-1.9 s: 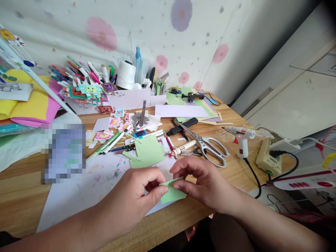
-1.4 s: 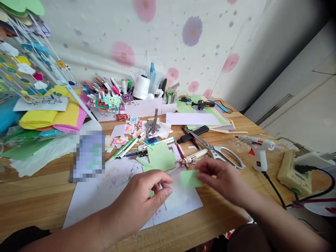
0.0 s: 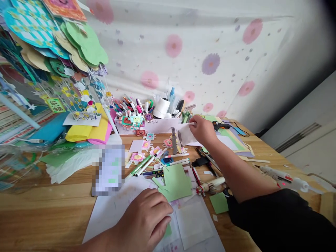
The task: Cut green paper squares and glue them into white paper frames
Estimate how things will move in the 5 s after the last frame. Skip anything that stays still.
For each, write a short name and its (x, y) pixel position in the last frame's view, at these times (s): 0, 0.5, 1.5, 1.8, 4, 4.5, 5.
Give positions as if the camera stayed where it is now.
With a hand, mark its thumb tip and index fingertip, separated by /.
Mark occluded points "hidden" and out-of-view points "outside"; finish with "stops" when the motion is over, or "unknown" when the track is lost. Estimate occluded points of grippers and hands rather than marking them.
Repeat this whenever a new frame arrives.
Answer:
white tissue sheet: (188, 135) (210, 163) (211, 195) (204, 192) (210, 194) (216, 204) (219, 215)
left hand: (167, 214)/(173, 218) (166, 179)/(164, 166) (187, 179)/(186, 174) (193, 190)/(191, 184) (201, 193)/(195, 181) (195, 199)/(196, 189) (187, 211)/(193, 199)
right hand: (187, 125)/(189, 123) (220, 149)/(221, 142) (224, 184)/(223, 167) (222, 184)/(218, 172) unknown

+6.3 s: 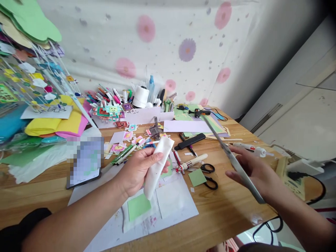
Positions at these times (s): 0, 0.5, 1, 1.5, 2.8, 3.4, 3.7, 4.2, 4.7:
white tissue sheet: (158, 167) hidden (148, 177) (150, 178) (125, 180) (132, 178) (136, 177) (142, 141) (129, 141)
large silver scissors: (231, 157) (217, 190) (209, 196) (203, 193) (192, 190) (190, 189) (191, 190) (210, 173) (216, 171)
left hand: (165, 154)/(164, 156) (160, 151)/(161, 150) (165, 158)/(166, 158) (168, 161)/(165, 164) (165, 163)/(163, 165) (164, 164)/(161, 165) (165, 164)/(161, 167) (150, 136)/(148, 138) (158, 147)/(156, 144)
right hand: (226, 170)/(224, 151) (220, 211)/(204, 178) (209, 213)/(190, 175) (201, 209)/(184, 180) (195, 208)/(181, 188) (191, 208)/(180, 190) (189, 207)/(181, 194) (207, 185)/(202, 180) (214, 177)/(212, 178)

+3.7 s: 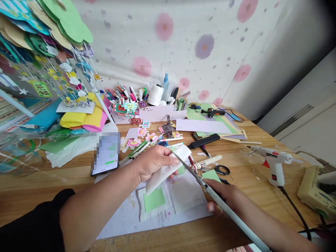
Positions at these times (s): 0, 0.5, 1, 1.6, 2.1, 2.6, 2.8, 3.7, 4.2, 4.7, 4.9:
white tissue sheet: (167, 168) (165, 135) (154, 134) stops
large silver scissors: (209, 189) (228, 173) (234, 171) (228, 184) (219, 199) (216, 194) (215, 195) (230, 167) (227, 163) stops
small white tissue piece: hidden (177, 144) (174, 143) (174, 153) (170, 160) (174, 156) (175, 157) (174, 157) (173, 157) (194, 179) (197, 174)
left hand: (182, 161)/(177, 163) (165, 133)/(163, 134) (172, 144)/(169, 141) (175, 146)/(171, 134) (175, 153)/(174, 133) (182, 156)/(174, 157) (183, 159)/(175, 158) (179, 154)/(175, 160) (178, 152)/(175, 153) (194, 173)/(190, 176) (182, 156)/(178, 160)
right hand: (206, 205)/(196, 191) (226, 185)/(219, 181) (233, 178)/(229, 180) (253, 204)/(222, 199) (248, 211)/(208, 204) (243, 209)/(202, 197) (242, 207)/(202, 199) (228, 179)/(228, 167) (233, 172)/(229, 160) (205, 184)/(199, 168) (194, 175)/(196, 176)

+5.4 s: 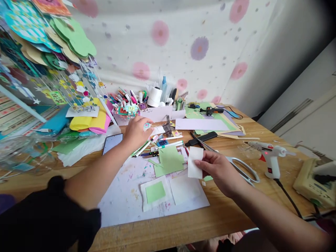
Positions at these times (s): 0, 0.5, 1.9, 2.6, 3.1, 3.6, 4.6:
small white tissue piece: (195, 162) (171, 190) (166, 183) (166, 178) (167, 177) (169, 182) (169, 180)
left hand: (157, 131)/(154, 127) (173, 180)/(165, 188) (167, 174)/(161, 179) (170, 178)/(165, 183) (169, 182)/(165, 182) (167, 179)/(165, 184) (166, 176)/(166, 180)
right hand: (192, 160)/(194, 164) (168, 184)/(174, 183) (178, 176)/(166, 177) (169, 180)/(174, 179) (168, 177)/(173, 169) (169, 177)/(171, 178) (171, 175)/(173, 181)

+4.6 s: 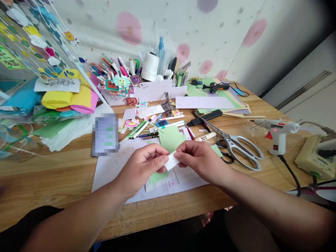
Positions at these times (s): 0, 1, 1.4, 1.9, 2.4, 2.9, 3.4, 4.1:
small green paper square: (216, 150) (207, 171) (172, 170) (171, 168) (171, 164) (170, 162) (175, 164) (192, 159)
small white tissue piece: (172, 161) (169, 163) (171, 159) (169, 166) (172, 168) (173, 169) (176, 167) (190, 155)
left hand: (169, 157)/(169, 161) (168, 156)/(164, 166) (171, 159)/(166, 170) (168, 156)/(171, 167) (171, 163)/(167, 158) (172, 165)/(168, 158) (174, 168)/(171, 160) (183, 168)/(192, 170)
right hand: (174, 156)/(177, 162) (210, 167)/(212, 168) (174, 169)/(177, 166) (177, 167)/(178, 164) (189, 163)/(181, 164) (175, 168)/(179, 167) (176, 165)/(180, 156) (194, 158)/(190, 151)

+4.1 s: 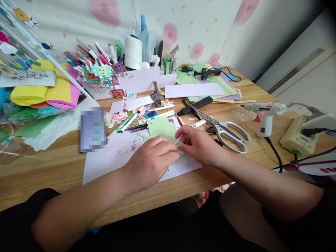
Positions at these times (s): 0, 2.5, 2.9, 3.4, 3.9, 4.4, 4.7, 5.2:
white hot glue gun: (265, 113) (208, 157) (214, 155) (215, 153) (215, 152) (219, 151) (234, 149) (242, 151)
left hand: (170, 156)/(179, 157) (179, 148)/(178, 152) (178, 148)/(178, 152) (180, 149)/(178, 153) (178, 151)/(181, 154) (181, 152)/(181, 156) stops
right hand: (182, 147)/(177, 140) (207, 167)/(213, 172) (211, 168)/(210, 170) (211, 163)/(217, 168) (210, 162)/(215, 166) (213, 162)/(212, 164) (224, 163)/(210, 151) (227, 164)/(211, 151)

